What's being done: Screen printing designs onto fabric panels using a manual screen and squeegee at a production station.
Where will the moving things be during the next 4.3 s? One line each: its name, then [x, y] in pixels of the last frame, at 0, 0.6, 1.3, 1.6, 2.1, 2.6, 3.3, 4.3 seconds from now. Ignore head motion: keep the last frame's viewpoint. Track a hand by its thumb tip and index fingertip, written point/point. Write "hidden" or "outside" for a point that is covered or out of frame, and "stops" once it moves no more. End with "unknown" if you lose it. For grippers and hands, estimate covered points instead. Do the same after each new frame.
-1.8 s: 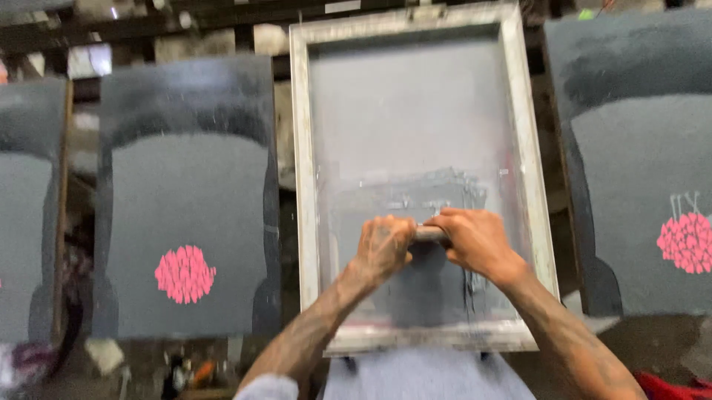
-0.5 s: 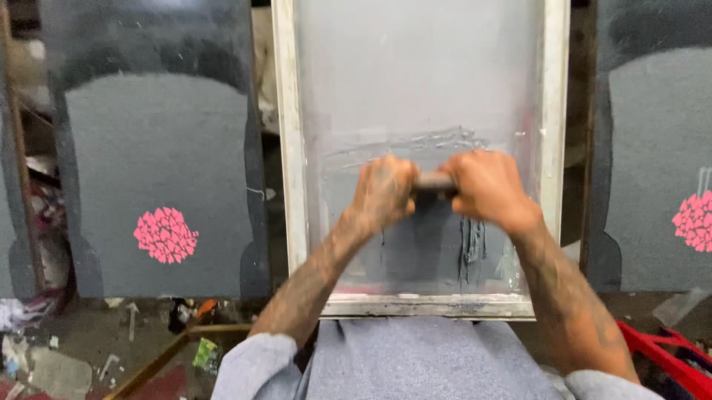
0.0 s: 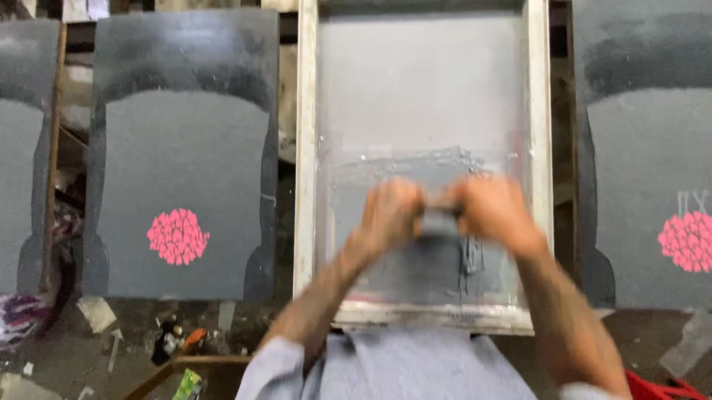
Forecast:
metal-framed printing screen: [421, 150] [421, 150] [421, 150] [421, 172] [434, 166] [411, 160] [404, 161] [417, 155]
wooden-handled squeegee: [438, 207] [434, 292] [420, 343] [415, 342] [423, 327] [404, 330] [416, 332] [410, 280]
left hand: [415, 217]/[413, 211] [410, 309]/[408, 297] [345, 331]/[357, 317] [294, 294]/[298, 295] [296, 285]/[307, 299] [280, 292]/[278, 273] [291, 289]/[281, 267] [382, 297]/[385, 285]
right hand: [466, 226]/[461, 217] [460, 313]/[445, 293] [499, 342]/[498, 297] [574, 306]/[581, 263] [588, 292]/[592, 248] [580, 297]/[583, 252] [578, 288]/[591, 233] [429, 296]/[420, 273]

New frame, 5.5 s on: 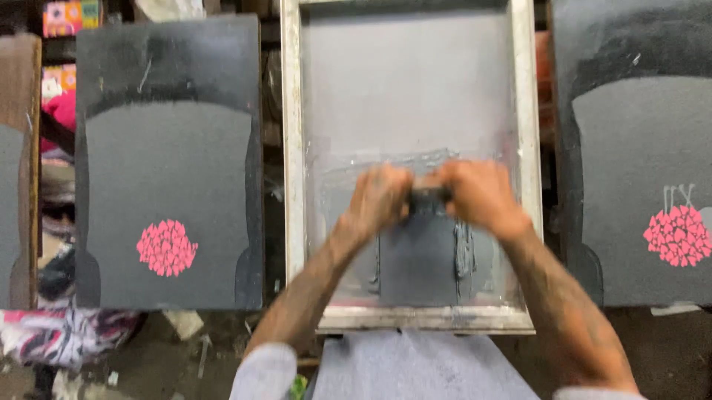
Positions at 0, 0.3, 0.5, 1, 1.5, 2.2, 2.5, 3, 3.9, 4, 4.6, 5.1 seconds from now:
metal-framed printing screen: [412, 153] [412, 153] [412, 153] [412, 153] [412, 153] [412, 153] [420, 185] [483, 173] [400, 150] [403, 154] [406, 188] [410, 331]
wooden-handled squeegee: [427, 193] [425, 233] [429, 243] [424, 239] [422, 184] [403, 326] [418, 342] [465, 354] [386, 290] [390, 297] [386, 310] [382, 316]
left hand: [398, 207]/[401, 193] [399, 255]/[398, 241] [405, 263]/[402, 247] [403, 262]/[400, 247] [397, 208]/[397, 191] [382, 340]/[381, 312] [300, 301]/[294, 286] [327, 303]/[333, 316] [270, 242]/[284, 259] [271, 246]/[286, 266] [277, 285]/[287, 277] [358, 326]/[366, 306]
right hand: [451, 207]/[447, 192] [446, 250]/[444, 243] [451, 261]/[443, 246] [448, 251]/[435, 240] [442, 207]/[439, 191] [428, 352]/[429, 309] [561, 292]/[570, 264] [662, 329]/[668, 276] [518, 246]/[540, 211] [528, 252]/[547, 213] [411, 349]/[382, 292] [404, 340]/[380, 286]

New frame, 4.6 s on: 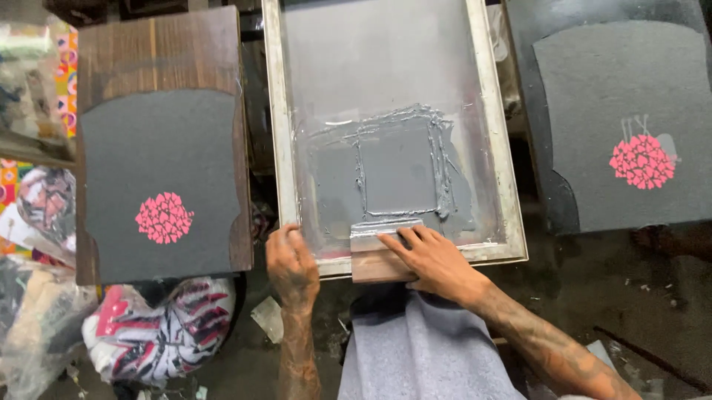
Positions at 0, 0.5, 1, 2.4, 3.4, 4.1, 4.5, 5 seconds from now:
metal-framed printing screen: [387, 117] [385, 141] [385, 141] [385, 141] [385, 141] [396, 139] [408, 136] [304, 125]
wooden-handled squeegee: [387, 253] [384, 253] [410, 291] [413, 182] [423, 257] [394, 284] [414, 295] [336, 246]
left hand: [292, 234]/[299, 229] [364, 264]/[369, 247] [392, 297]/[391, 297] [395, 202]/[392, 189] [399, 282]/[404, 262] [300, 244]/[299, 257] [297, 255]/[306, 267] [239, 212]/[247, 229]
right hand: [413, 286]/[382, 236] [404, 271]/[379, 227] [435, 295]/[419, 286] [434, 193]/[427, 183] [448, 263]/[422, 241] [516, 213]/[536, 193] [575, 222]/[589, 194] [456, 183]/[476, 156]

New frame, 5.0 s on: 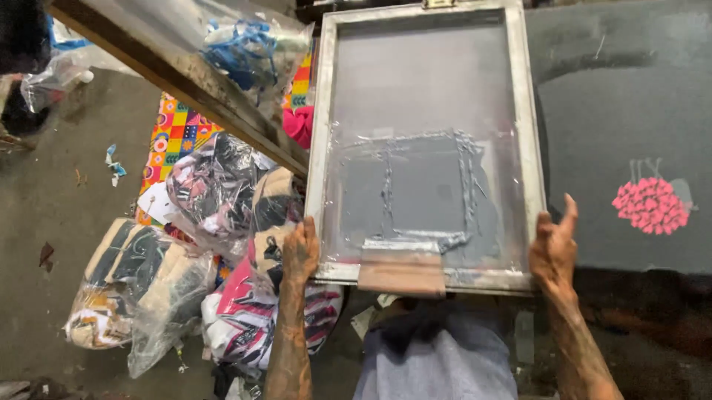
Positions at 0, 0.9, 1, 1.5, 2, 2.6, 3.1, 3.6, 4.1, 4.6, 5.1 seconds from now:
metal-framed printing screen: [423, 139] [425, 163] [425, 163] [425, 163] [425, 163] [425, 163] [425, 163] [425, 163] [425, 163] [425, 163] [435, 142]
wooden-handled squeegee: [402, 269] [418, 295] [419, 295] [422, 296] [451, 252] [456, 253] [449, 202] [460, 249] [456, 293] [432, 295] [428, 257]
left hand: [309, 221]/[312, 238] [400, 337]/[394, 288] [406, 341]/[400, 288] [403, 314]/[395, 297] [423, 260]/[425, 256] [428, 265]/[430, 264] [422, 212]/[427, 206] [429, 265]/[430, 254] [425, 316]/[425, 298] [428, 313]/[429, 282] [321, 216]/[328, 231]
right hand: [550, 220]/[568, 195] [449, 348]/[425, 287] [455, 336]/[418, 288] [439, 316]/[424, 278] [479, 270]/[462, 245] [489, 274]/[476, 264] [468, 218]/[461, 208] [486, 266]/[476, 250] [487, 309]/[460, 281] [449, 348]/[444, 274] [560, 199]/[570, 177]

